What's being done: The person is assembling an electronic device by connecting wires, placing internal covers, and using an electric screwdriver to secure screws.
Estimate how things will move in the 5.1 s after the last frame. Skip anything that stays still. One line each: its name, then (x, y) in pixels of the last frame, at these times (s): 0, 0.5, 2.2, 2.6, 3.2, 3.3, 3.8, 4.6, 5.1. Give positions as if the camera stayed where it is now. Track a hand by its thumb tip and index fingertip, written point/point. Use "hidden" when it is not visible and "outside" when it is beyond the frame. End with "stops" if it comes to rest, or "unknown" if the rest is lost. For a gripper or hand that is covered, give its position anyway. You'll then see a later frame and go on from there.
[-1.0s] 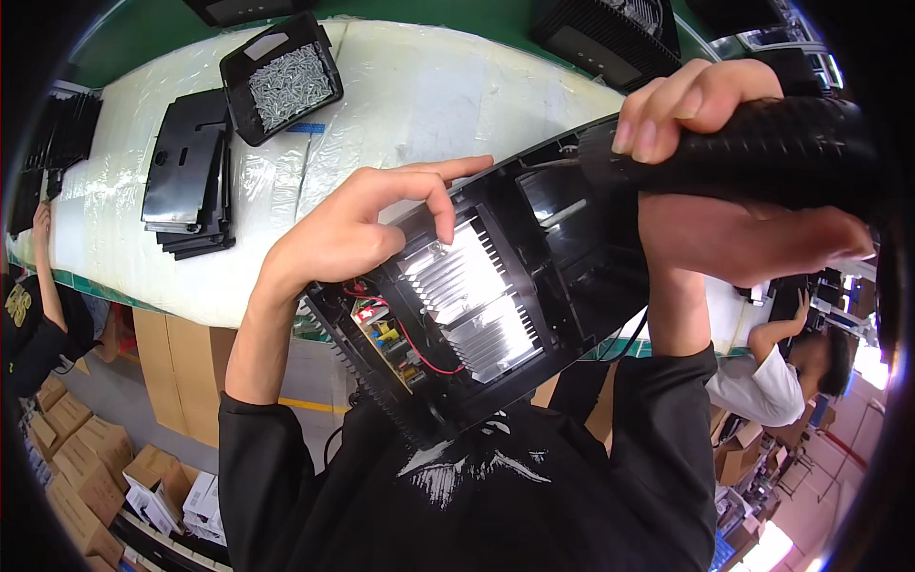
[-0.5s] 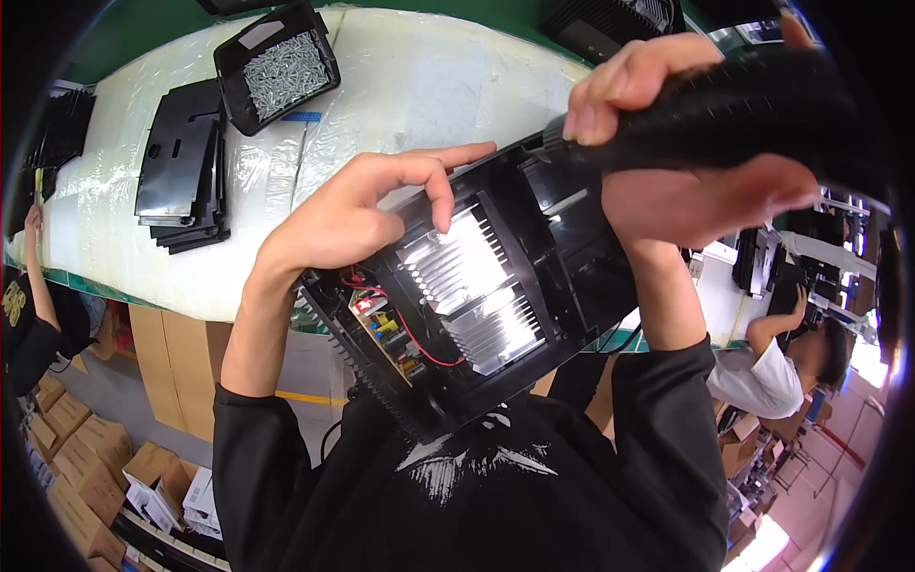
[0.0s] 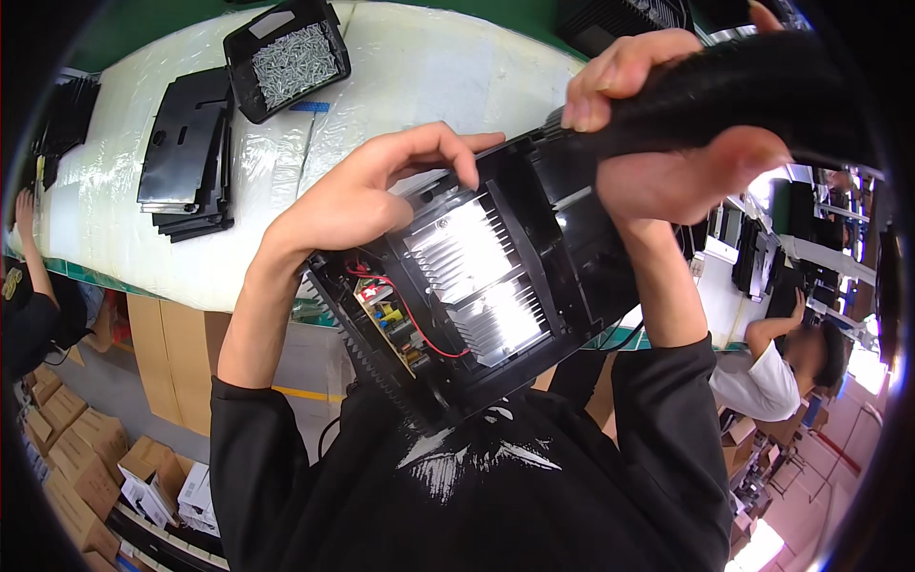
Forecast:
black plastic device housing with metal blades and power cord: (503, 263) (516, 233) (518, 163) (505, 161) (497, 154) (498, 154) (492, 156) (497, 155) (505, 155)
black electric screwdriver: (701, 97) (819, 246) (777, 302) (758, 470) (702, 393) (700, 384) (693, 384) (758, 441) (782, 319)
left hand: (398, 217)/(463, 186) (384, 161)/(486, 131) (515, 354)/(577, 305) (451, 321)/(523, 299) (454, 328)/(521, 299) (456, 328)/(522, 299) (470, 328)/(525, 301) (447, 340)/(440, 315) (470, 338)/(461, 310)

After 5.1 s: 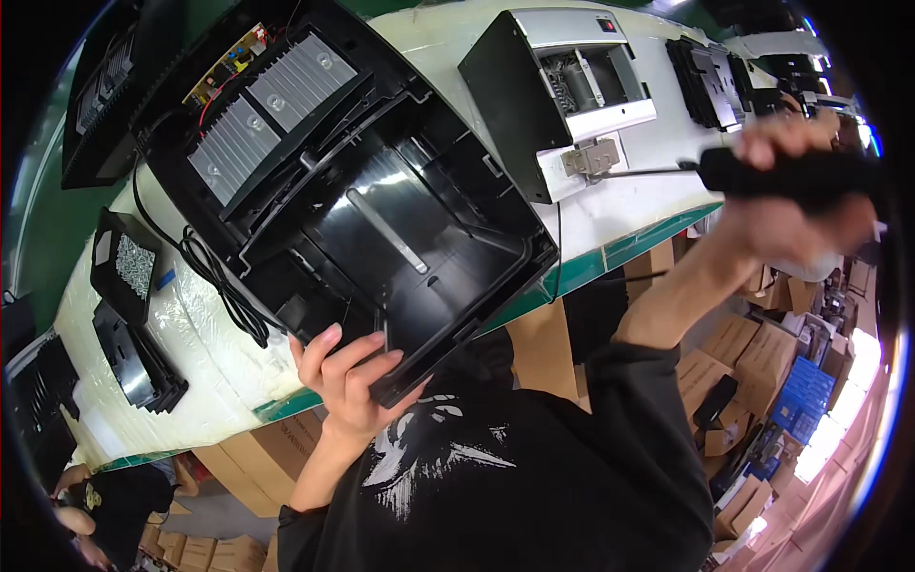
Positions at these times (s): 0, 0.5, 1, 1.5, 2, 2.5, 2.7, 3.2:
black plastic device housing with metal blades and power cord: (336, 179) (350, 182) (333, 180) (339, 180) (339, 178) (338, 182) (336, 179) (317, 205)
black electric screwdriver: (779, 174) (835, 289) (779, 427) (528, 515) (494, 513) (446, 534) (454, 539) (788, 227)
left hand: (421, 371)/(389, 361) (426, 372)/(404, 346) (418, 372)/(393, 344) (421, 378)/(401, 348) (422, 380)/(401, 348) (429, 379)/(413, 351) (421, 373)/(413, 350) (397, 389)/(371, 371)
right hand: (868, 237)/(805, 146) (863, 359)/(867, 269) (813, 530)/(817, 501) outside/(507, 530) (443, 518)/(455, 512) (433, 548)/(407, 515) outside/(396, 520) (841, 215)/(821, 170)

